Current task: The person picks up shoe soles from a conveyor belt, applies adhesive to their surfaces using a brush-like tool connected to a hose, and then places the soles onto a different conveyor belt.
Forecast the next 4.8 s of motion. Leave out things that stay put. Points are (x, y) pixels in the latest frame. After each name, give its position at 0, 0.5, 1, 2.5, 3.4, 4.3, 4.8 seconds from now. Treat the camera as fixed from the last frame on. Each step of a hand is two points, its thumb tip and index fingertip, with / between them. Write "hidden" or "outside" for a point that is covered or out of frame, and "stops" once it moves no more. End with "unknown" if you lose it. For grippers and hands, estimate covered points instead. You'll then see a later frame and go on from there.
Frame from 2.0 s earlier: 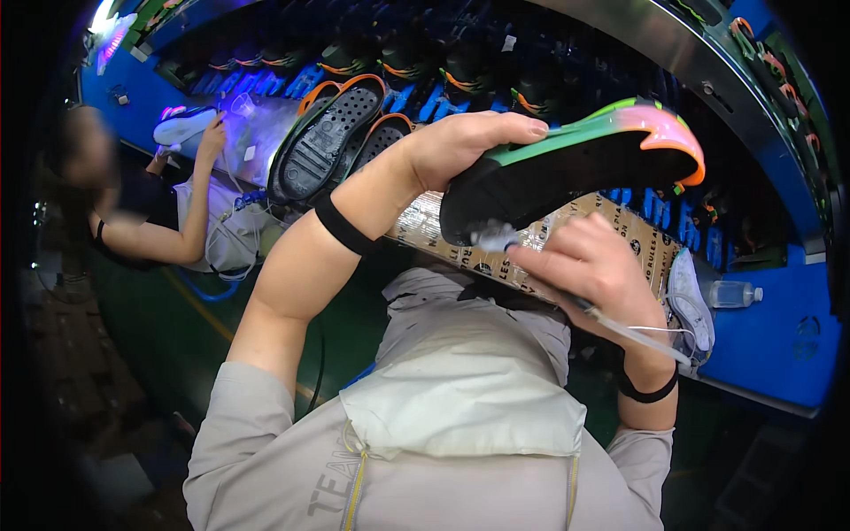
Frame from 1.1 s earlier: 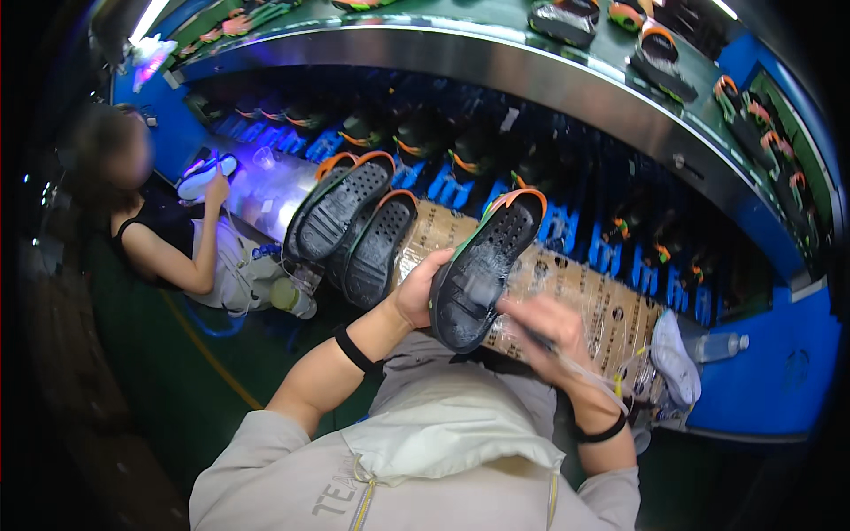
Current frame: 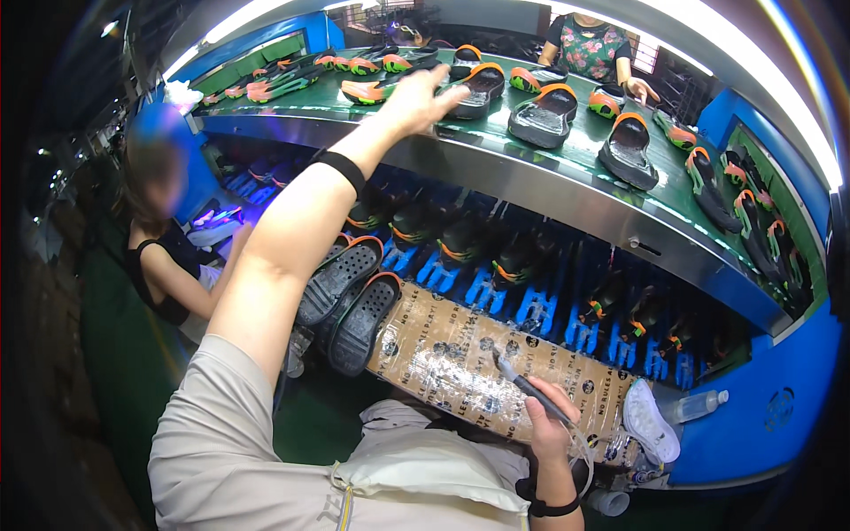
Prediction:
glue brush with hose: (530, 388) (530, 387) (559, 378) (441, 367) (417, 390) (450, 370) (450, 390)
black sole with orange heel: (379, 89) (378, 104) (362, 204) (438, 359) (388, 295) (430, 293) (452, 317)
left hand: (460, 95)/(439, 67) (370, 83)/(348, 83) (391, 209)/(398, 195) (407, 327)/(454, 330) (349, 268)/(423, 270) (427, 233)/(479, 246) (493, 264)/(495, 299)
right hand: (523, 398)/(531, 379) (524, 393)/(528, 376) (555, 377)/(553, 363) (438, 372)/(436, 351) (406, 394)/(401, 373) (432, 389)/(423, 366) (443, 394)/(429, 373)

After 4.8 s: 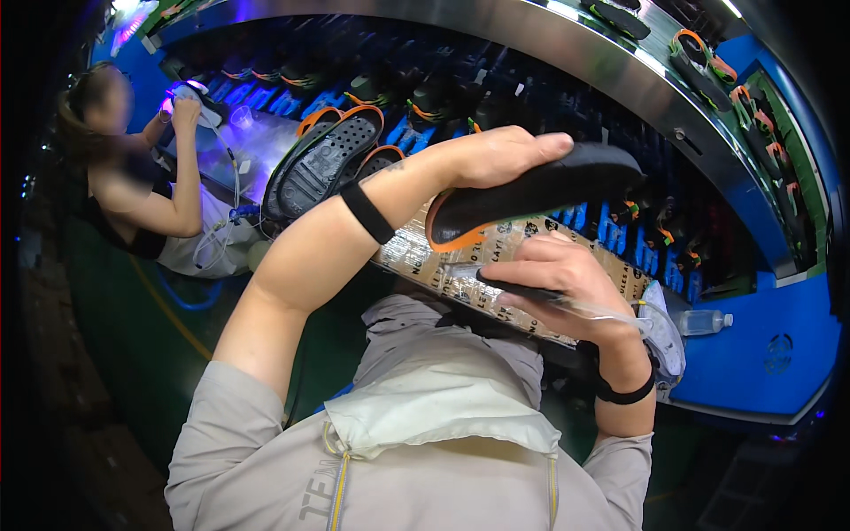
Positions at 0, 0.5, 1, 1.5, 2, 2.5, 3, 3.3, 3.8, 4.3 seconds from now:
glue brush with hose: (518, 288) (570, 258) (533, 223) (539, 209) (500, 239) (505, 240) (501, 265) (506, 272) (515, 310) (513, 316)
black sole with orange heel: (531, 192) (430, 266) (480, 255) (479, 241) (468, 225) (463, 201) (447, 162) (451, 141) (532, 167) (543, 212)
left hand: (564, 134)/(546, 178) (387, 221)/(444, 246) (447, 251)/(493, 251) (440, 227)/(492, 224) (427, 217)/(479, 213) (418, 192)/(481, 193) (391, 160)/(483, 157) (389, 139)/(491, 139) (477, 136)/(529, 159) (533, 168)/(547, 185)
right hand: (507, 294)/(493, 268) (557, 256)/(555, 244) (519, 217)/(523, 207) (519, 214)/(526, 197) (487, 235)/(490, 210) (481, 254)/(484, 229) (478, 300)/(472, 271) (486, 308)/(484, 277) (505, 324)/(492, 294) (513, 314)/(501, 285)

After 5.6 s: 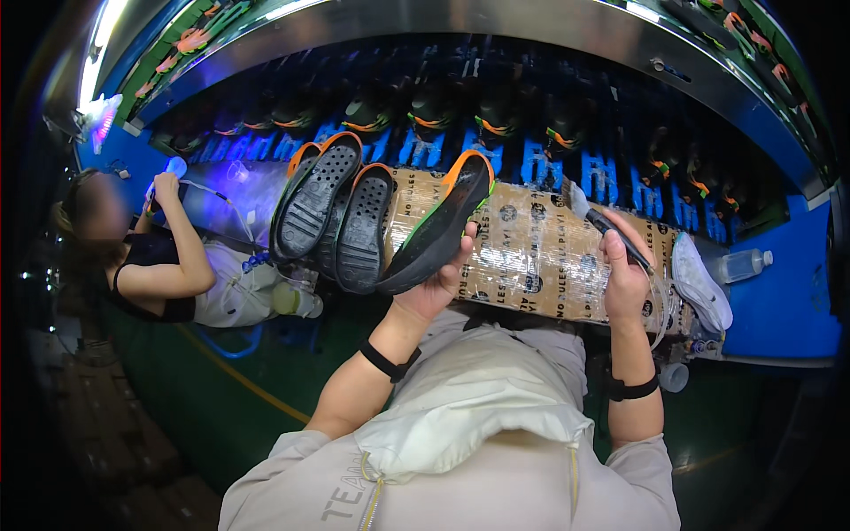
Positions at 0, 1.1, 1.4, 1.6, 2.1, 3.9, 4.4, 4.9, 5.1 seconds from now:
glue brush with hose: (611, 232) (484, 243) (485, 247) (501, 267) (587, 245) (585, 254) (580, 250) (562, 240) (585, 253)
black sole with orange heel: (441, 228) (472, 248) (470, 245) (473, 229) (447, 243) outside stops
black sole with orange heel: hidden hidden hidden hidden hidden hidden hidden (187, 55) (296, 61)
left hand: (416, 235)/(457, 209) (432, 243)/(479, 229) (432, 238)/(487, 226) (425, 245)/(485, 227) (404, 250)/(461, 241) outside unknown
right hand: (605, 233)/(604, 214) (477, 254)/(476, 222) (475, 263)/(473, 232) (491, 281)/(483, 244) (584, 244)/(589, 225) (578, 259)/(586, 240) (570, 253)/(579, 233) (552, 242)/(560, 222) (573, 253)/(580, 233)

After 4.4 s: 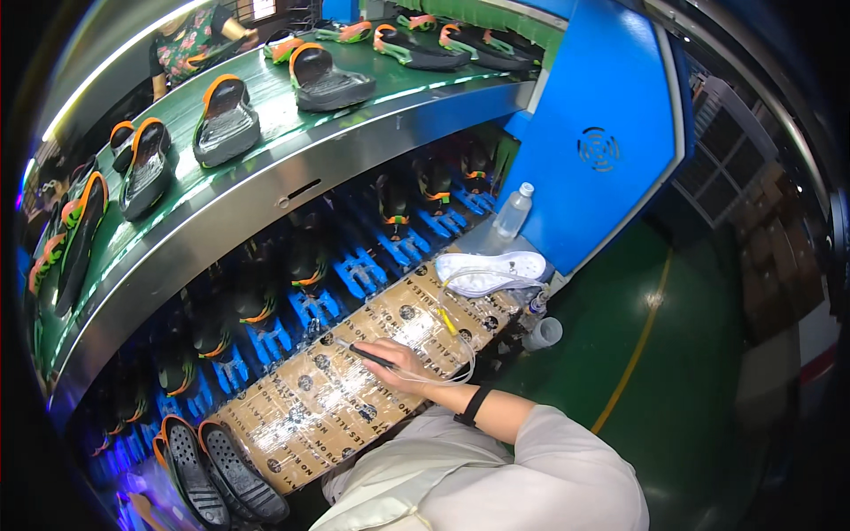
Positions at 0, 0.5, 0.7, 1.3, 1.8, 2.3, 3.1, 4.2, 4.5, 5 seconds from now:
glue brush with hose: (371, 356) (352, 362) (375, 356) (325, 385) (292, 391) (307, 429) (315, 456) (329, 477) (325, 458) (344, 463)
black sole with orange heel: hidden hidden (96, 390) (295, 425) (314, 422) (304, 419) (287, 437) (205, 421) (252, 387) (269, 387)
right hand: (366, 364)/(358, 345) (347, 371)/(339, 353) (367, 364)/(357, 348) (318, 396)/(308, 384) (283, 402)/(273, 392) (302, 438)/(289, 427) (317, 467)/(298, 463) (338, 489)/(311, 490) (323, 468)/(293, 471) (343, 469)/(314, 476)

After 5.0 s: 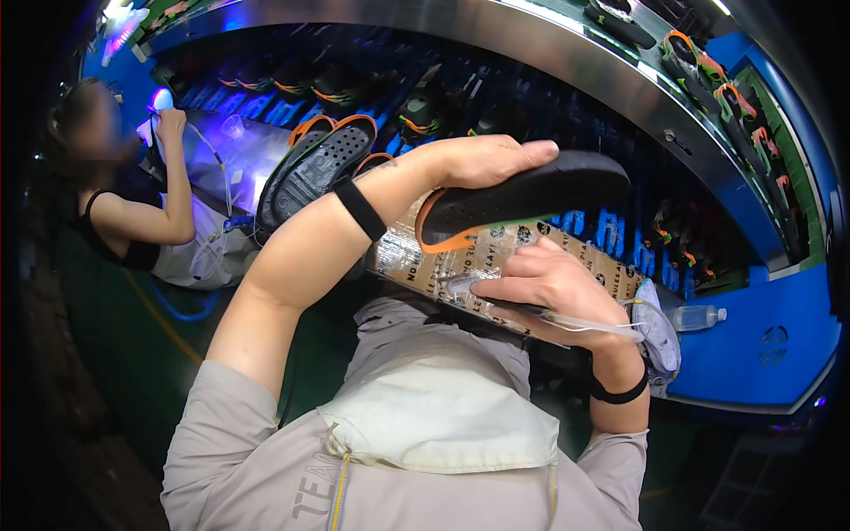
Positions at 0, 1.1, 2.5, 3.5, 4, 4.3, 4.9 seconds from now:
glue brush with hose: (518, 304) (533, 211) (484, 243) (497, 264) (497, 312) (521, 301) (520, 285)
black sole with orange heel: (521, 199) (477, 248) (466, 218) (446, 181) (441, 153) (491, 145) (539, 201)
left hand: (554, 144)/(532, 189) (448, 236)/(493, 242) (424, 211)/(483, 207) (404, 178)/(482, 186) (389, 148)/(483, 158) (429, 132)/(512, 162) (512, 169)/(527, 186)
right hand: (501, 308)/(482, 285) (516, 206)/(517, 197) (479, 235)/(483, 209) (474, 283)/(471, 259) (486, 335)/(476, 305) (500, 333)/(489, 306) (502, 317)/(492, 293)

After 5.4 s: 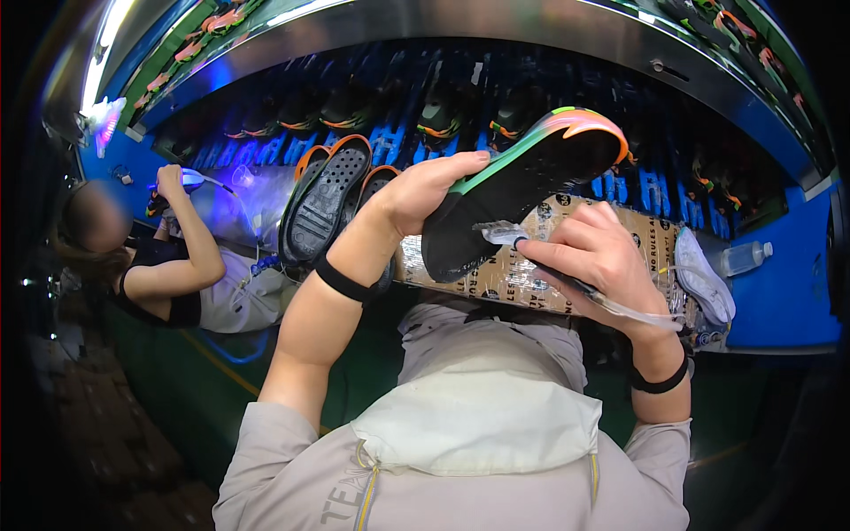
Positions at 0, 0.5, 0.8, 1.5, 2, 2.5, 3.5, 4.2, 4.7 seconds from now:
glue brush with hose: (547, 262) (484, 281) (523, 200) (546, 252) (586, 230) (565, 245) (563, 250) (563, 241) (552, 232)
black sole with orange heel: (521, 186) (455, 158) (470, 191) (461, 210) outside outside stops
black sole with orange heel: hidden hidden hidden (229, 5) (229, 5) (229, 5) (240, 7) (249, 74) (439, 229)
left hand: (480, 156)/(510, 173) (409, 172)/(494, 167) (419, 187)/(488, 168) (426, 213)/(478, 204) (283, 30)/outside outside (247, 9)/(245, 10) (274, 64)/(290, 55) (388, 205)/(450, 184)
right hand: (535, 290)/(520, 265) (480, 286)/(471, 257) (502, 216)/(505, 175) (536, 268)/(531, 236) (581, 231)/(583, 212) (561, 248)/(561, 230) (558, 254)/(561, 236) (561, 243)/(560, 226) (540, 233)/(536, 218)

